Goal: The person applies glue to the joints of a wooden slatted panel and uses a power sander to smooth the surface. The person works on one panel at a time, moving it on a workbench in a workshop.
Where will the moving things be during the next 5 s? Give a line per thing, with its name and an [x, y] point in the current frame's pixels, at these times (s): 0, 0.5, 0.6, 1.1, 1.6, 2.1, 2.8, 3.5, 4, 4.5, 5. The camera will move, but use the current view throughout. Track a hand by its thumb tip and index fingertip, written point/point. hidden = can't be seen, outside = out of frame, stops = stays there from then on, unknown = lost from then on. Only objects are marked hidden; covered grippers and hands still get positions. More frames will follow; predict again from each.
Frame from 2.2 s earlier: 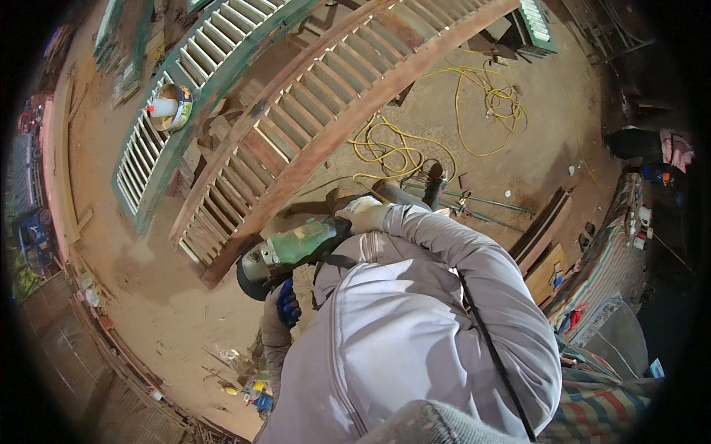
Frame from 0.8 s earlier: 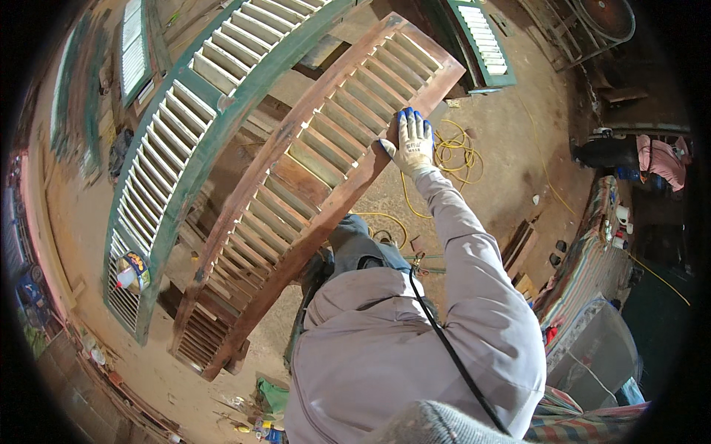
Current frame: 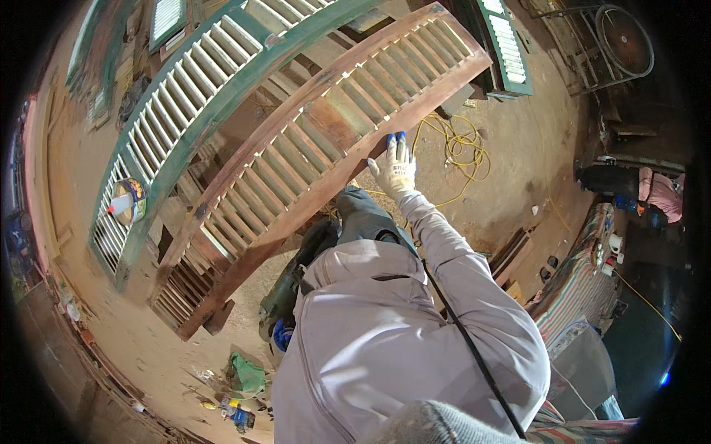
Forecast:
brown wooden louvered shutter: [289, 159] [286, 169] [283, 174] [277, 173] [225, 156] [229, 121] [216, 136] [216, 121] [205, 143] [256, 189] [268, 190]
green power disc sander: [289, 286] [283, 297] [281, 299] [297, 315] [298, 313] [289, 312] [286, 309] [299, 318] [298, 314] [300, 313] [295, 322]
left hand: [278, 308]/[278, 316] [279, 319]/[280, 327] [280, 322]/[282, 330] [307, 328]/[313, 339] [309, 322]/[314, 332] [298, 324]/[305, 337] [298, 320]/[303, 331] [311, 326]/[315, 331] [310, 324]/[315, 333] [310, 326]/[314, 334] [304, 334]/[306, 339]
right hand: [368, 163]/[395, 136] [333, 173]/[328, 183] [331, 172]/[322, 180] [331, 163]/[325, 171] [269, 94]/[268, 103] [222, 67]/[237, 68] [212, 64]/[248, 61] [218, 50]/[234, 30] [250, 92]/[233, 60] [335, 169]/[301, 168] [339, 187]/[312, 176]

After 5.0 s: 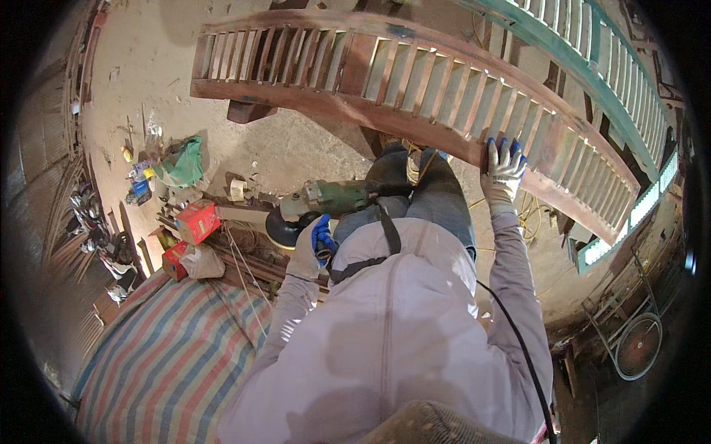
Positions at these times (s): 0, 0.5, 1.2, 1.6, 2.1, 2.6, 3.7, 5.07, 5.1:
brown wooden louvered shutter: [455, 94] [459, 93] [438, 89] stops
green power disc sander: [330, 200] [321, 177] [314, 153] [385, 83] [478, 72] [460, 95] stops
white glue bottle with red nozzle: outside outside outside outside outside outside [378, 89] [373, 141] [373, 141]
left hand: [321, 216]/[319, 222] [323, 198]/[324, 204] [321, 181]/[326, 183] [433, 118]/[429, 127] [514, 63]/[518, 81] [399, 95]/[408, 105] outside [305, 55]/[292, 50] [306, 53]/[291, 48]
right hand: [487, 165]/[492, 138] [475, 173]/[496, 147] [479, 209]/[484, 211] [469, 181]/[482, 171] [463, 141]/[484, 124] [471, 67]/[513, 51] [367, 87]/[400, 88] [360, 140]/[390, 137] [360, 140]/[390, 137]

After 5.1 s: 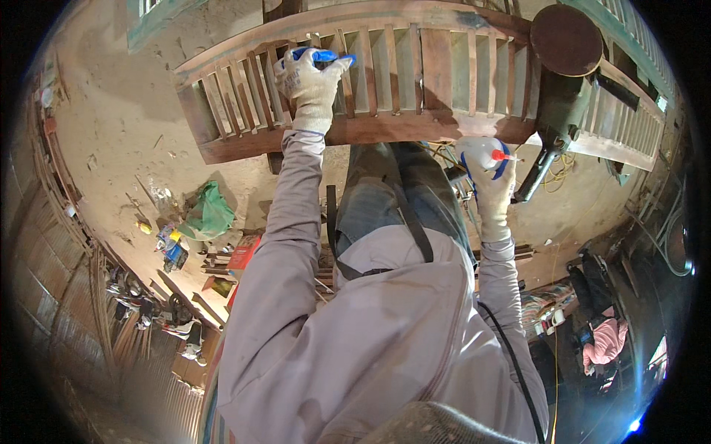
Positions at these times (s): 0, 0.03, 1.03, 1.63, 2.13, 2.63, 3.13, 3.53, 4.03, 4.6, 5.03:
white glue bottle with red nozzle: [482, 155] [482, 156] [477, 157] [469, 146] [466, 142] [444, 116] [422, 91] [400, 72] [388, 55] [383, 48] [388, 53]
left hand: [350, 63]/[326, 60] [349, 60]/[324, 58] [339, 40]/outside [338, 19]/outside [340, 46]/outside [343, 41]/[288, 3] [353, 63]/[332, 36] [331, 84]/[315, 59] [293, 71]/[257, 64] stops
right hand: [468, 157]/[491, 143] [467, 157]/[491, 143] [460, 159]/[485, 149] [456, 149]/[477, 138] [448, 145]/[473, 133] [424, 122]/[451, 103] [401, 103]/[426, 82] [389, 86]/[412, 54] [385, 72]/[400, 32] [383, 63]/[392, 23] [386, 69]/[399, 31]

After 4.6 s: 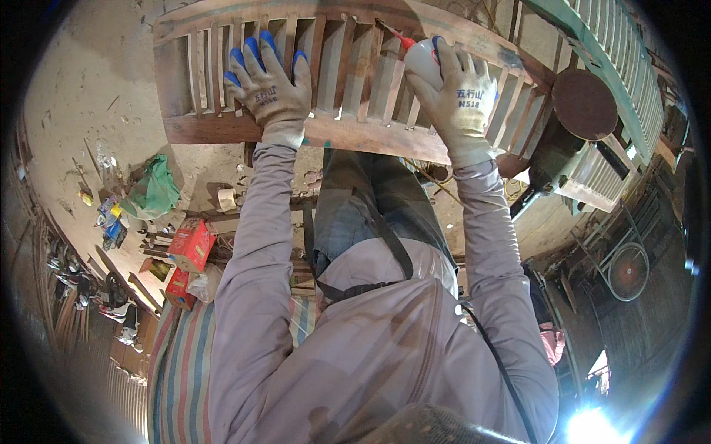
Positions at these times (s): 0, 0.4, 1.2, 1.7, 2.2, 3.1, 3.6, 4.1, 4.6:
white glue bottle with red nozzle: [423, 62] [426, 70] [425, 88] [418, 113] [419, 107] [416, 106] [392, 72] [376, 112] [392, 35]
right hand: [413, 77]/[439, 40] [413, 84]/[442, 50] [414, 102]/[439, 67] [407, 127]/[429, 92] [410, 121]/[432, 85] [396, 119]/[435, 87] [380, 89]/[401, 47] [371, 121]/[375, 79] [377, 55]/[396, 16]

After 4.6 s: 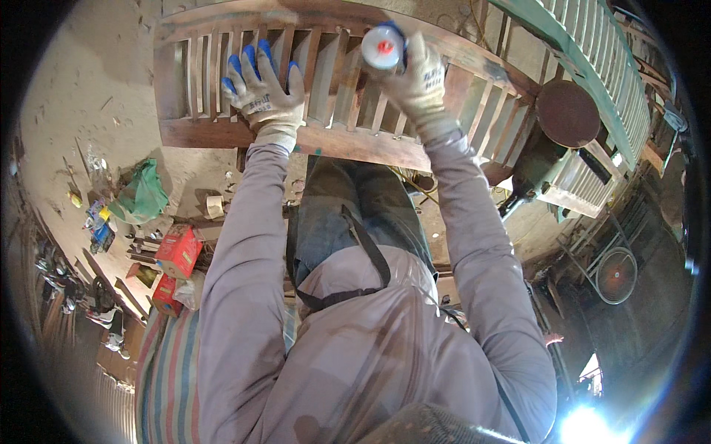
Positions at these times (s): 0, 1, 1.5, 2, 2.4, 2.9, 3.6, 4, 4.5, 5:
white glue bottle with red nozzle: [383, 49] [429, 184] [431, 196] [429, 198] [420, 196] [417, 190] [413, 197] [412, 198] [408, 191] [410, 179]
left hand: [293, 66]/[262, 43] outside outside outside [316, 1]/outside [352, 40]/[352, 29] [363, 36]/outside [367, 33]/outside [373, 22]/outside [368, 75]/outside
right hand: [368, 67]/[388, 30] [410, 181]/[449, 173] [410, 191]/[449, 187] [412, 194]/[448, 190] [401, 191]/[440, 185] [397, 186]/[436, 179] [393, 191]/[432, 187] [391, 193]/[431, 189] [388, 188]/[430, 181] [389, 176]/[430, 166]

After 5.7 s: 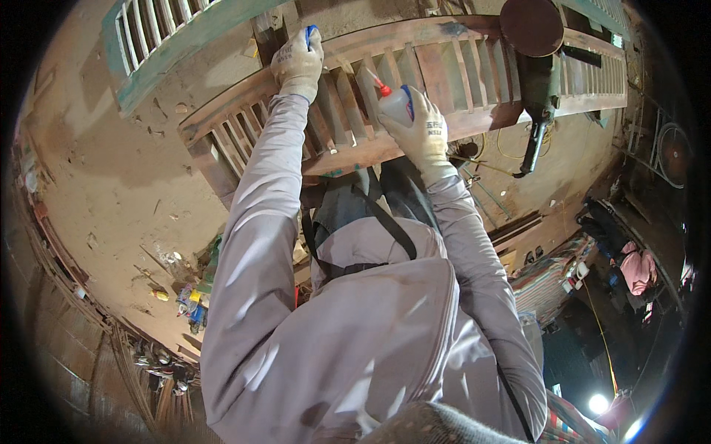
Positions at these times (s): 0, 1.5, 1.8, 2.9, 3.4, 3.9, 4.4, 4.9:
white glue bottle with red nozzle: [394, 105] [387, 107] [394, 119] [359, 71] [421, 147] [461, 156] [456, 159] [440, 161]
left hand: [314, 32]/[308, 37] [313, 30]/[307, 39] [313, 30]/[307, 37] [311, 31]/[306, 33] [312, 17]/[301, 9] outside outside [306, 70]/[305, 60]
right hand: [383, 118]/[408, 88] [377, 116]/[397, 91] [383, 127]/[404, 102] [346, 92]/[365, 55] [405, 155]/[429, 130] [446, 163]/[468, 149] [442, 165]/[463, 153] [427, 169]/[454, 154]

